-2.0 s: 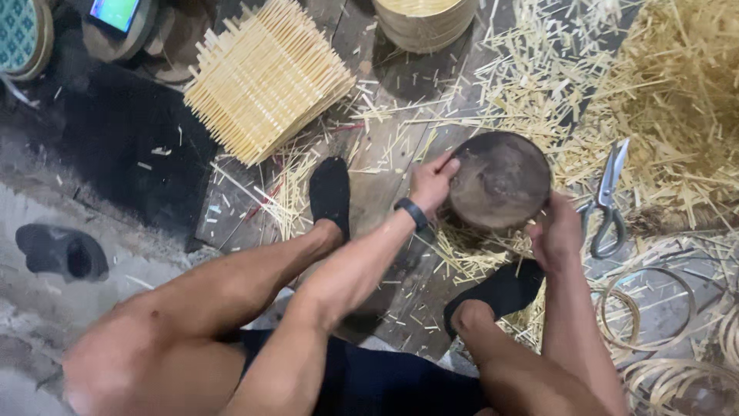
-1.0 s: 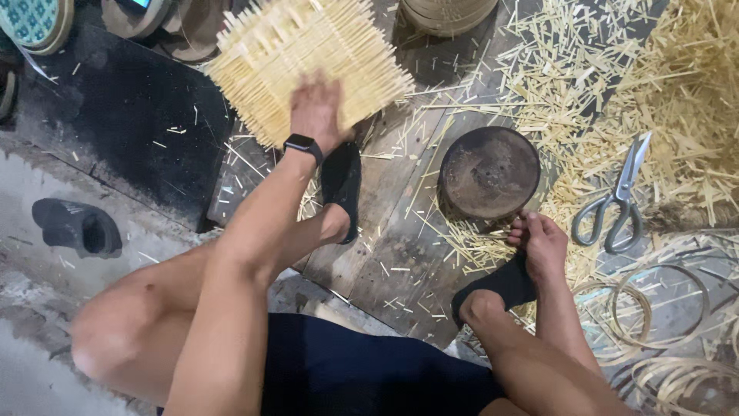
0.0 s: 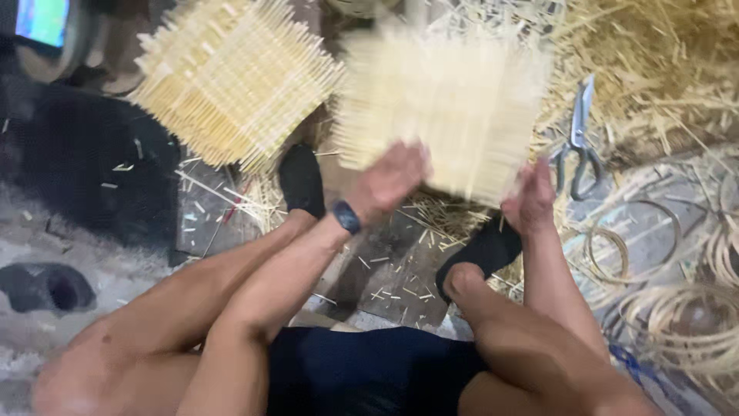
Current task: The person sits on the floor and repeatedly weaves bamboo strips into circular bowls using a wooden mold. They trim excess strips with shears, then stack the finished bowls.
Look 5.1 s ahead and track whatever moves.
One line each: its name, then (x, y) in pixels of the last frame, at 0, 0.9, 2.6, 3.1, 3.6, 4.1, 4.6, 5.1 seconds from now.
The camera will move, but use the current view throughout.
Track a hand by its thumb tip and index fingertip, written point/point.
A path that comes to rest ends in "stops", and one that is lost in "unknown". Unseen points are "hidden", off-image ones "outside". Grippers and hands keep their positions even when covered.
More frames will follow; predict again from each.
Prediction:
woven bamboo mat: (439, 113) (457, 149) (452, 126) stops
thin bamboo hoop: (635, 237) (635, 237) (576, 186) (492, 218) (460, 146) (442, 136) (451, 116) (453, 128)
left hand: (409, 175)/(433, 158) (407, 141)/(393, 123) (520, 132)/(535, 127) (493, 70)/(513, 101) (381, 45)/(416, 76) (389, 72)/(388, 99) (387, 73)/(389, 96) (401, 112)/(401, 102)
right hand: (526, 157)/(497, 158) (500, 166)/(505, 154) (649, 146)/(653, 130) (459, 146)/(459, 150) (453, 134)/(467, 133) (528, 80)/(511, 119) (549, 97)/(533, 135) (501, 135)/(510, 126)

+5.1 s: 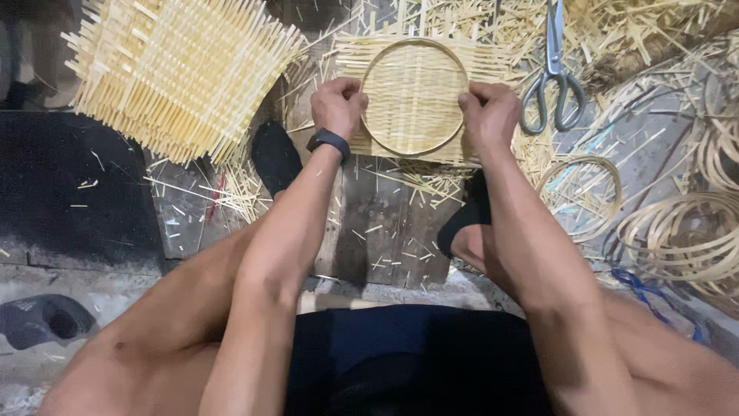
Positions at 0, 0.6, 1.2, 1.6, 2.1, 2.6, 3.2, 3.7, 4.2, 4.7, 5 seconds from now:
woven bamboo mat: (418, 97) (418, 97) (418, 97) (424, 103) (440, 103) (463, 101) (429, 129) (422, 125) (431, 135) (421, 147) (425, 129)
thin bamboo hoop: (415, 97) (416, 98) (418, 97) (423, 106) (440, 106) (457, 109) (430, 130) (423, 125) (431, 136) (422, 147) (426, 129)
left hand: (359, 92)/(357, 82) (365, 98)/(358, 90) (367, 99)/(361, 92) (376, 75)/(369, 68) (423, 57)/(422, 49) (454, 52)/(451, 43) (438, 67)/(432, 63) (436, 64)/(431, 68) (442, 67)/(421, 38) (388, 103)/(387, 100) (390, 85)/(376, 58)
right hand: (464, 95)/(470, 84) (466, 96)/(474, 89) (470, 99)/(472, 94) (446, 128)/(469, 95) (406, 164)/(400, 124) (417, 162)/(423, 110) (466, 70)/(460, 75) (476, 63)/(466, 102) (449, 56)/(450, 53) (410, 88)/(431, 101) (446, 66)/(468, 46)

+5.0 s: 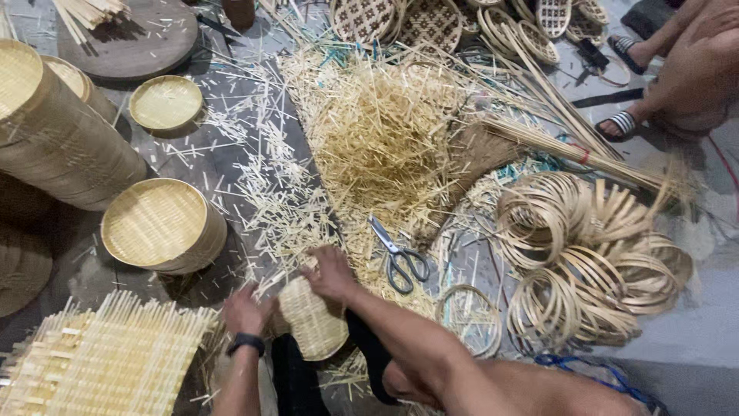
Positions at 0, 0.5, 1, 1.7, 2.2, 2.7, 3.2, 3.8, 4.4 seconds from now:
round dark wooden mold: hidden (323, 297) (310, 299) (311, 295) (320, 296) (317, 300) (313, 303) (307, 307) (306, 304)
woven bamboo mat: (312, 314) (312, 276) (310, 299) (310, 294) (318, 295) (316, 299) (312, 303) (305, 308) (305, 303)
thin bamboo hoop: (312, 314) (312, 277) (310, 299) (311, 295) (318, 295) (317, 299) (312, 303) (306, 308) (306, 304)
grey-handled metal shears: (395, 251) (395, 251) (378, 232) (370, 266) (365, 266) (354, 266) (355, 270) (355, 267) (343, 272)
left hand: (274, 302)/(256, 290) (298, 296)/(301, 287) (334, 308)/(298, 291) (328, 321)/(313, 278) (338, 313)/(303, 282) (338, 315)/(316, 279) (332, 315)/(297, 284) (338, 306)/(294, 287) (335, 318)/(301, 287)
right hand: (295, 270)/(305, 254) (426, 263)/(431, 257) (389, 262)/(398, 240) (375, 276)/(377, 257) (376, 275)/(384, 258) (371, 275)/(374, 259) (366, 275)/(378, 263) (364, 277)/(371, 254) (357, 281)/(367, 262)

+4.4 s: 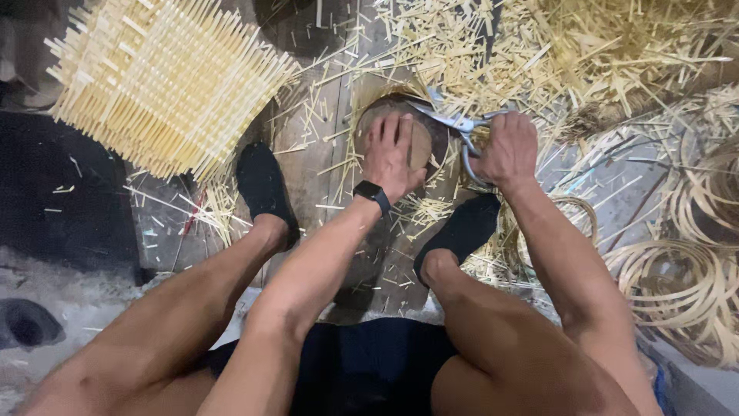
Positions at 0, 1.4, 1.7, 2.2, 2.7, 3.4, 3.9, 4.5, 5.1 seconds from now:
round dark wooden mold: (400, 139) (407, 145) (413, 148) (429, 156) (428, 161) (425, 147) (424, 139) (457, 145) (528, 159)
woven bamboo mat: (400, 136) (407, 145) (413, 148) (429, 156) (427, 164) hidden hidden (417, 130) (397, 114)
thin bamboo hoop: (400, 139) (407, 145) (413, 148) (429, 156) (427, 164) (425, 153) (423, 143) (417, 130) (397, 114)
grey-handled metal shears: (464, 125) (488, 125) (476, 127) (539, 122) stops
left hand: (420, 174)/(407, 115) (399, 182)/(426, 126) (392, 185)/(435, 135) (432, 107)/(428, 106) (416, 107)/(414, 109) (376, 145)/(383, 150) (390, 158)/(386, 151) (384, 113)/(386, 119) (399, 175)/(413, 154)
right hand: (471, 147)/(502, 134) (500, 141)/(514, 139) (496, 145)/(505, 145) (479, 148)/(482, 141) (468, 154)/(475, 155) (472, 164)/(468, 170) (457, 165)/(459, 172) (467, 162)/(478, 135) (507, 171)/(572, 145)

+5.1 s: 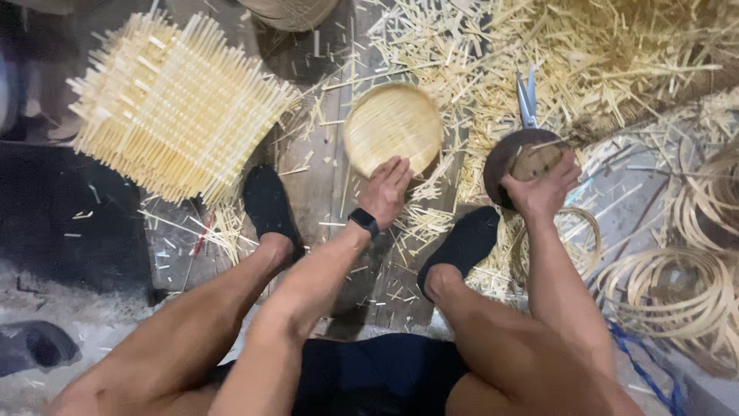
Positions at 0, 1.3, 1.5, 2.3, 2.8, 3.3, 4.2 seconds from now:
round dark wooden mold: (528, 166) (454, 145) (428, 153) hidden hidden hidden hidden
woven bamboo mat: (394, 129) outside stops
thin bamboo hoop: (394, 129) outside stops
woven bamboo mat: (182, 106) (182, 106) (188, 98) (408, 160) (421, 157) (419, 157) (413, 152)
left hand: (400, 188)/(412, 167) (337, 94)/(317, 56) (276, 133)/(239, 94) (406, 217)/(423, 201) (370, 161)/(333, 131) (366, 156)/(358, 144) (398, 201)/(395, 206)
right hand: (507, 179)/(570, 150) (493, 143)/(470, 135) (452, 157)/(443, 152) (482, 152)/(473, 164) (459, 172)/(467, 158) (458, 168)/(468, 159) (459, 166)/(473, 160)

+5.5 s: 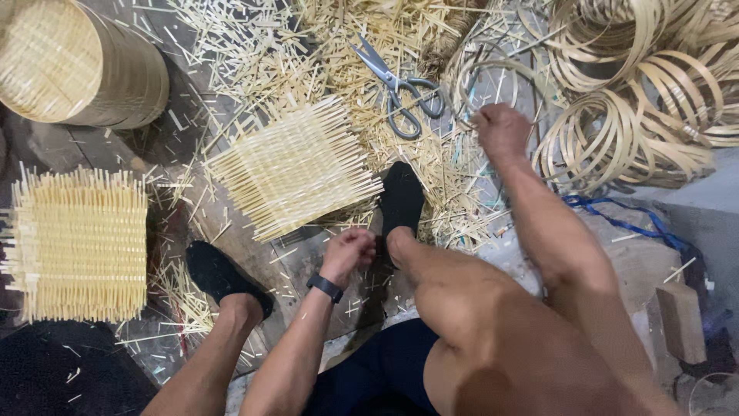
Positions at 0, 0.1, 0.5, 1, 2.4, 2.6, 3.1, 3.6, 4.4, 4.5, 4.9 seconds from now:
thin bamboo hoop: (500, 95) (493, 90) (336, 162) (261, 303) (209, 221) (225, 196) (280, 189) (280, 183) (299, 190) (301, 197) (263, 215)
left hand: (370, 235)/(372, 235) (370, 229)/(372, 228) (307, 163)/(330, 152) (178, 173)/(234, 219) (141, 171)/(161, 201) (167, 171)/(189, 186) (255, 202)/(250, 197) (258, 192)/(249, 189) (267, 186)/(258, 184) (271, 190)/(260, 185) (174, 184)/(147, 167)
right hand: (473, 116)/(477, 115) (473, 112)/(477, 110) (331, 203)/(340, 167) (236, 232)/(225, 228) (279, 124)/(319, 161) (295, 123)/(305, 143) (329, 156)/(329, 147) (330, 148)/(334, 141) (343, 147)/(347, 142) (347, 146)/(349, 139) (312, 193)/(328, 216)

